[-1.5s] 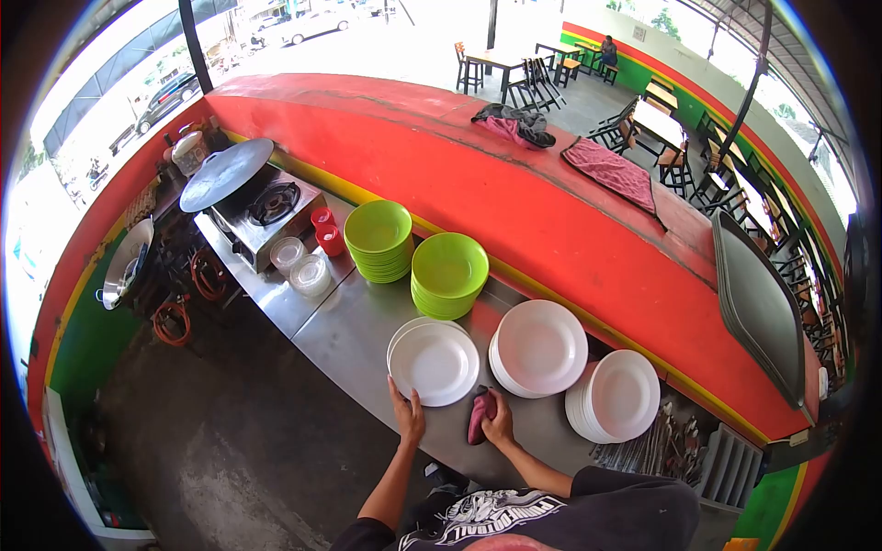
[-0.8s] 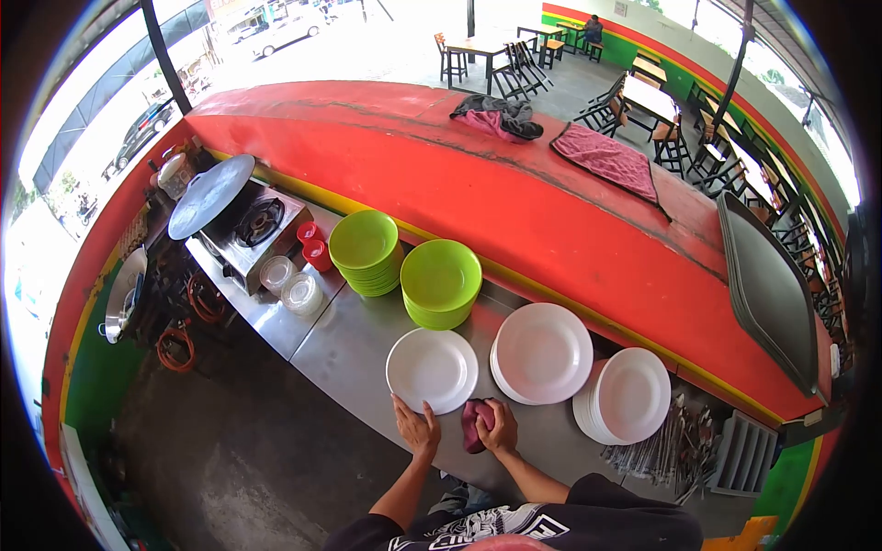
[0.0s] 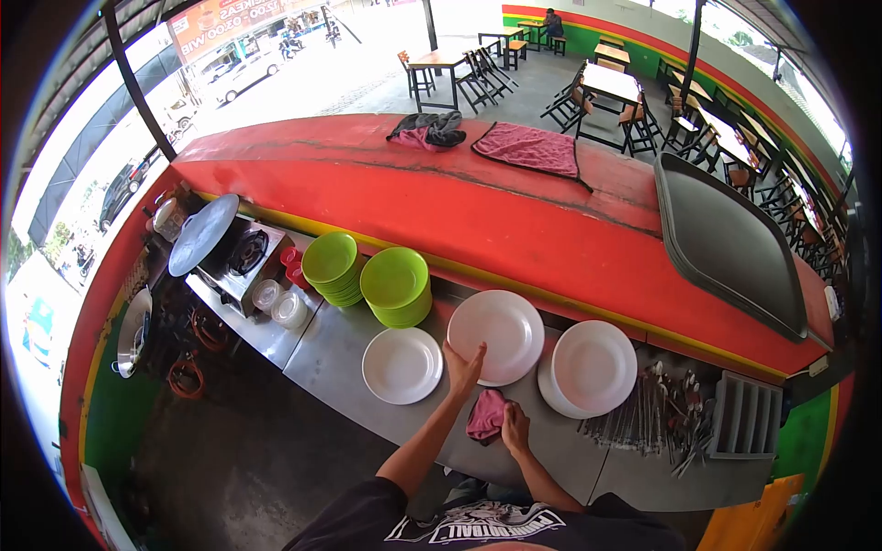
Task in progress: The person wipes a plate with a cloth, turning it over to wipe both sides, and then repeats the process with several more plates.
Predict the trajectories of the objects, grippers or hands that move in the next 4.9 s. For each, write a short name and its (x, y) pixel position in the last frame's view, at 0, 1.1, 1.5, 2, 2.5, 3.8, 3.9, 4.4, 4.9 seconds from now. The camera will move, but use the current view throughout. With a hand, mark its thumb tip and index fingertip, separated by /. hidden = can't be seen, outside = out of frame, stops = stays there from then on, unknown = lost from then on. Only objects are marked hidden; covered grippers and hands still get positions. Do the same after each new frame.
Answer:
maroon wiping cloth: (487, 416) (525, 395) (536, 390) (519, 395) (492, 415) (499, 401) (498, 408) (505, 407) (519, 407)
white plate: (496, 336) (484, 336) (483, 345) (530, 405) (514, 398) (470, 397) (467, 395) (491, 459) (507, 401)
left hand: (480, 344)/(452, 336) (448, 340)/(438, 331) (443, 354)/(442, 343) (491, 399)/(492, 389) (468, 395)/(476, 385) (434, 406)/(438, 396) (430, 407)/(435, 398) (483, 424)/(481, 412) (489, 438)/(483, 413)
right hand: (502, 406)/(505, 403) (525, 401)/(529, 390) (531, 405)/(547, 379) (522, 411)/(528, 376) (492, 440)/(491, 403) (491, 414)/(510, 374) (489, 419)/(515, 378) (488, 432)/(501, 393) (515, 398)/(528, 382)

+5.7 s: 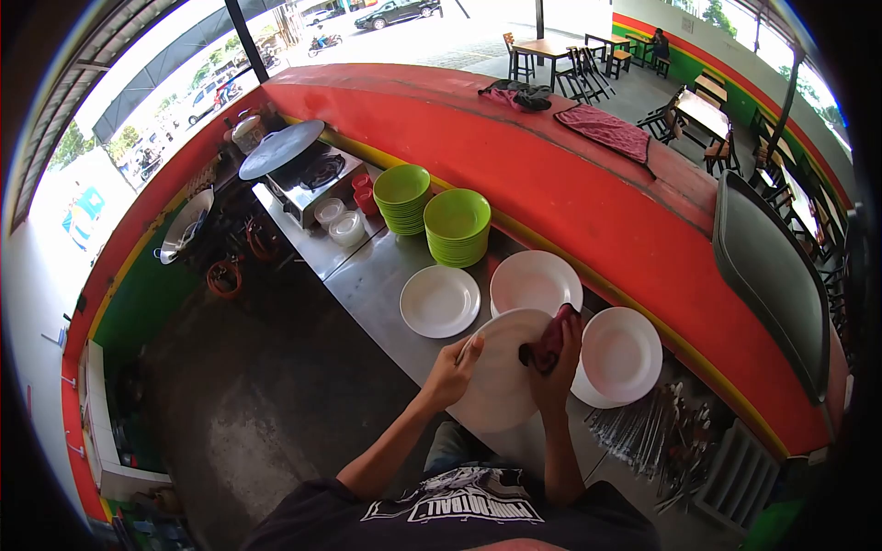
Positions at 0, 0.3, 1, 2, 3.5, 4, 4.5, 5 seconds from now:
maroon wiping cloth: (550, 342) (497, 368) (524, 349) (497, 374) (587, 396) (549, 376) (527, 363) (481, 385)
white plate: (502, 371) (500, 333) (501, 343) (501, 338) (517, 381) (503, 373) (495, 392) (478, 340)
left hand: (479, 337)/(488, 343) (463, 325)/(476, 326) (465, 331)/(477, 338) (474, 333)/(477, 324) (466, 337)/(484, 340) (465, 368)/(464, 374) (483, 372)/(484, 381) (454, 342)/(468, 364)
right hand: (530, 355)/(566, 320) (487, 389)/(511, 349) (514, 362)/(541, 328) (488, 392)/(509, 351) (582, 394)/(583, 387) (563, 364)/(558, 354) (524, 362)/(535, 335) (468, 390)/(487, 357)

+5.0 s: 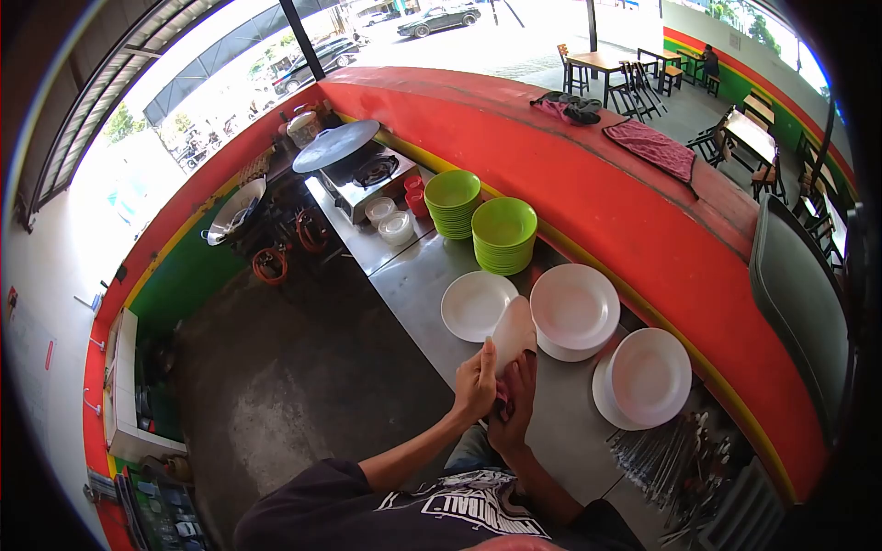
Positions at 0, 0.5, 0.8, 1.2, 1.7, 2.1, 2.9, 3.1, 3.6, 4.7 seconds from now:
maroon wiping cloth: (507, 388) (510, 358) (507, 387) (514, 346) (519, 347) (479, 368) (538, 365) (543, 361) (518, 355) (502, 338)
white plate: (510, 344) (503, 344) (483, 333) (488, 381) (477, 326) (476, 359) (490, 363) (483, 361) (475, 338) (483, 298)
left hand: (487, 343)/(498, 367) (486, 342)/(496, 365) (436, 327)/(450, 357) (488, 358)/(483, 380) (435, 343)/(448, 369) (459, 338)/(465, 366) (427, 345)/(442, 344) (430, 349)/(453, 350) (434, 343)/(440, 338) (450, 322)/(440, 313)
right hand: (495, 392)/(517, 362) (498, 366)/(510, 338) (502, 383)/(518, 360) (510, 354)/(521, 326) (512, 340)/(515, 329) (473, 371)/(482, 341) (566, 352)/(538, 342) (557, 345)/(535, 341) (510, 350)/(517, 341) (495, 343)/(517, 329)

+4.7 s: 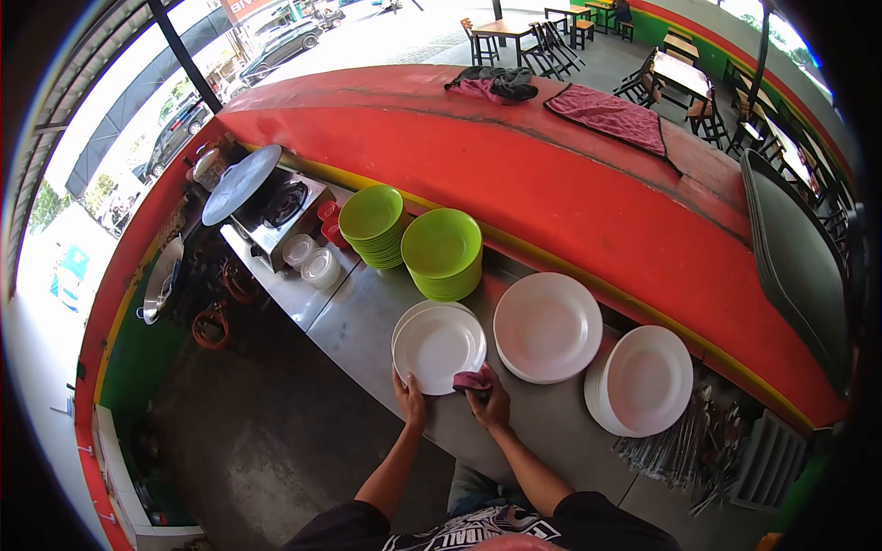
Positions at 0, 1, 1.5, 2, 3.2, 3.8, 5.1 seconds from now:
maroon wiping cloth: (473, 382) (463, 374) (463, 373) (462, 375) (549, 405) (534, 343) (515, 353)
white plate: (547, 324) (547, 324) (547, 324) (547, 324) (532, 326) (529, 334) (510, 357)
left hand: (408, 373)/(394, 363) (422, 376)/(393, 367) (421, 376)/(391, 367) (415, 378)/(390, 372) (500, 332)/(482, 302) (481, 318)/(486, 305) (460, 328)/(475, 317)
right hand: (466, 390)/(487, 365) (459, 381)/(477, 360) (457, 380)/(475, 361) (460, 381)/(476, 363) (564, 384)/(572, 383) (542, 340)/(582, 325) (507, 370)/(545, 341)

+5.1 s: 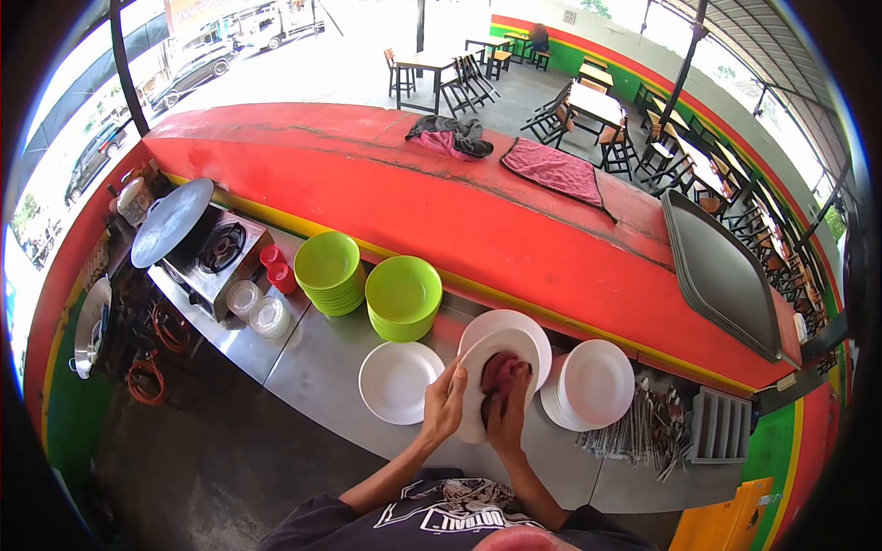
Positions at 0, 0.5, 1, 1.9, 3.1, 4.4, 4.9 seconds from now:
maroon wiping cloth: (500, 380) (462, 388) (494, 372) (623, 431) (676, 436) (621, 456) (578, 507)
white plate: (495, 384) (480, 377) (518, 399) (596, 476) (639, 471) (596, 482) (603, 482)
left hand: (462, 368)/(465, 356) (441, 366)/(447, 353) (482, 382)/(488, 372) (605, 467)/(596, 447) (646, 497)/(631, 468) (582, 523)/(572, 500) (576, 519)/(576, 489)
right hand: (497, 395)/(524, 367) (457, 410)/(472, 376) (481, 400)/(501, 370) (624, 438)/(637, 412) (672, 440)/(691, 420) (612, 475)/(637, 446) (573, 526)/(588, 496)

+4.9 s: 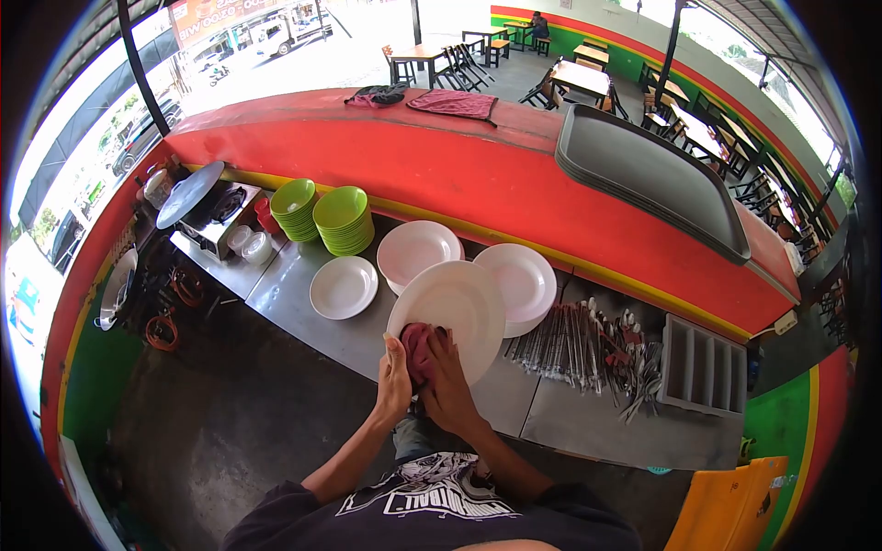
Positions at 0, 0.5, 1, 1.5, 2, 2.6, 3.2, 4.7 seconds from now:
maroon wiping cloth: (420, 353) (481, 334) (526, 358) (540, 369) (532, 387) (503, 355) (468, 377) (478, 343)
white plate: (446, 326) (471, 377) (450, 373) (476, 384) (494, 377) (475, 395) (464, 353) (438, 374)
left hand: (387, 336)/(418, 330) (427, 364)/(432, 390) (396, 348)/(420, 361) (415, 355)/(415, 353) (458, 397)/(457, 394) (469, 390)/(457, 398) (428, 350)/(436, 375) (420, 365)/(410, 387)
right hand: (425, 385)/(426, 336) (482, 347)/(494, 308) (539, 358)/(526, 334) (549, 373)/(522, 370) (552, 359)/(529, 345) (505, 366)/(526, 334) (463, 399)/(477, 362) (479, 341)/(481, 324)

